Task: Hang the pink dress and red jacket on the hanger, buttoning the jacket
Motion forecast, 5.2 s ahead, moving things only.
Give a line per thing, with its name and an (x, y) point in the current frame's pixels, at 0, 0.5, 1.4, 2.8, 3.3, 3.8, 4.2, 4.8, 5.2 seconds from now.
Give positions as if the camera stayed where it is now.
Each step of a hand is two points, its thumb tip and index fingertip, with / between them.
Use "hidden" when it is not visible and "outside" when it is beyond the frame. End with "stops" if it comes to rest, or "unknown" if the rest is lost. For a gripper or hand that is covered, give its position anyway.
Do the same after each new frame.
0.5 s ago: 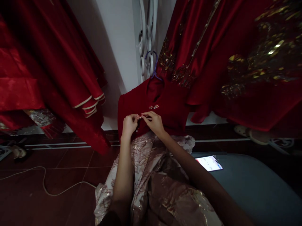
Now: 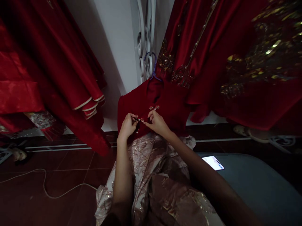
left hand: (137, 123)/(136, 118) (144, 139)/(146, 135) (141, 136)/(141, 133) (142, 137)/(140, 132) (144, 136)/(142, 133) (146, 132)/(142, 129) (137, 118)/(139, 120) (141, 118)/(141, 119) (147, 113)/(147, 116)
right hand: (146, 122)/(148, 117) (158, 135)/(157, 131) (145, 131)/(147, 128) (149, 130)/(149, 129) (147, 133)/(147, 132) (147, 132)/(149, 130) (151, 135)/(152, 133) (153, 141)/(153, 139) (161, 144)/(161, 141)

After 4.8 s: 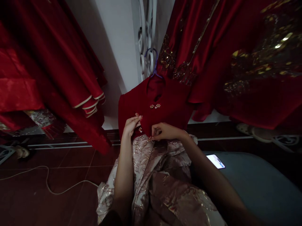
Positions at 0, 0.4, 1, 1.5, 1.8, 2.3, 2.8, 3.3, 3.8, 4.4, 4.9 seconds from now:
red jacket with flower buttons: (152, 108) (153, 108) (159, 110) (160, 109) (158, 116) (155, 92) (154, 95) (127, 132) stops
pink brocade dress: (157, 176) (157, 176) (157, 176) (157, 176) (157, 176) (157, 176) (157, 176) (157, 171) stops
left hand: (142, 117)/(142, 118) (148, 112)/(148, 115) (157, 108)/(156, 106) (158, 106)/(159, 105) (145, 101)/(146, 92) (127, 104)/(126, 92) (120, 98)/(121, 99) (130, 128)/(129, 122) (128, 99)/(130, 95) (136, 112)/(137, 113) (154, 120)/(154, 118)
right hand: (153, 140)/(154, 138) (162, 143)/(162, 140) (176, 137)/(168, 135) (168, 126)/(162, 123) (155, 92)/(153, 91) (175, 94)/(178, 93) (178, 84)/(182, 91) (189, 88)/(189, 94) (192, 89)/(189, 87) (186, 116)/(184, 116) (189, 109)/(188, 109)

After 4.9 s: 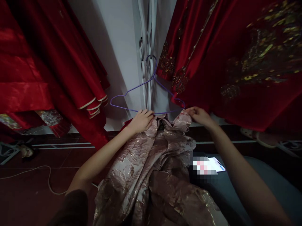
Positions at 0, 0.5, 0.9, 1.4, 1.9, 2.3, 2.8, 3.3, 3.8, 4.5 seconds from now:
red jacket with flower buttons: (127, 124) (127, 124) (127, 124) (127, 124) (127, 124) (127, 124) (127, 124) (128, 131) (119, 122) (131, 117)
purple wire hanger: (152, 85) (152, 85) (154, 84) (158, 83) (160, 82) (161, 82) (155, 84) (156, 83) (157, 82) (154, 82)
left hand: (154, 121)/(154, 119) (148, 122)/(147, 122) (160, 121)/(159, 123) (125, 107)/(127, 108) (121, 113)/(123, 114) (120, 114)/(122, 116) (129, 96)/(130, 96) (129, 121)/(126, 120) (126, 90)/(127, 93) (141, 83)/(141, 85)
right hand: (187, 112)/(186, 112) (193, 106)/(193, 106) (185, 93)/(184, 92) (185, 84)/(185, 86) (186, 81)/(189, 83) (187, 80)/(189, 83) (177, 91)/(178, 93) (177, 90)/(179, 92) (179, 90)/(183, 92) (155, 94)/(154, 96)

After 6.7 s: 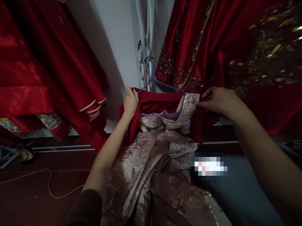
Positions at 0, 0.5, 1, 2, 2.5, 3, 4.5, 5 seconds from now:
red jacket with flower buttons: (156, 103) (156, 102) (156, 104) (151, 106) (151, 106) (151, 106) (150, 110) (150, 111)
left hand: (136, 91)/(132, 90) (136, 91)/(132, 89) (136, 91)/(132, 90) (150, 118)/(146, 112) (151, 119)/(152, 116) (154, 118)/(154, 116) (148, 126)/(150, 119) (134, 120)/(135, 119)
right hand: (200, 106)/(203, 100) (216, 94)/(217, 94) (152, 103)/(152, 101) (154, 118)/(152, 115) (155, 115)/(151, 112) (156, 116)/(153, 110) (162, 127)/(162, 122) (146, 127)/(149, 126)

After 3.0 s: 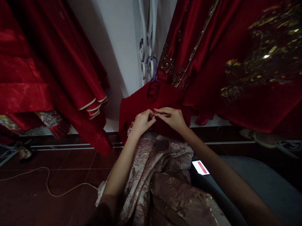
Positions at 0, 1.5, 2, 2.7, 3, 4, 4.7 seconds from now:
left hand: (155, 118)/(155, 116) (148, 126)/(150, 119) (134, 120)/(136, 118) (140, 122)/(139, 120) (139, 122)/(138, 120) (139, 128)/(136, 126) (145, 132)/(145, 131)
right hand: (158, 115)/(155, 110) (164, 127)/(164, 122) (147, 127)/(149, 126) (143, 121)/(144, 121) (142, 121)/(143, 120) (159, 131)/(157, 131) (153, 130)/(153, 128)

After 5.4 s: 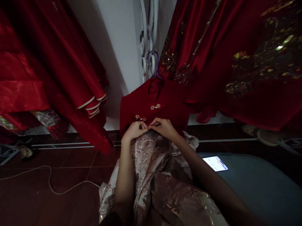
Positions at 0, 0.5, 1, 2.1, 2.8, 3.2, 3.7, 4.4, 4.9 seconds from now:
left hand: (148, 129)/(148, 130) (148, 130)/(149, 131) (149, 132)/(149, 129) (150, 130)/(150, 128) (150, 130)/(151, 126) (151, 130)/(151, 129) (149, 129)/(151, 128) (141, 120)/(142, 117) (141, 120)/(141, 118)
right hand: (150, 128)/(151, 126) (151, 127)/(151, 126) (160, 124)/(161, 126) (157, 130)/(155, 129) (155, 132)/(155, 129) (156, 130)/(155, 128) (155, 130)/(155, 128) (159, 132)/(160, 131) (158, 133)/(158, 132)

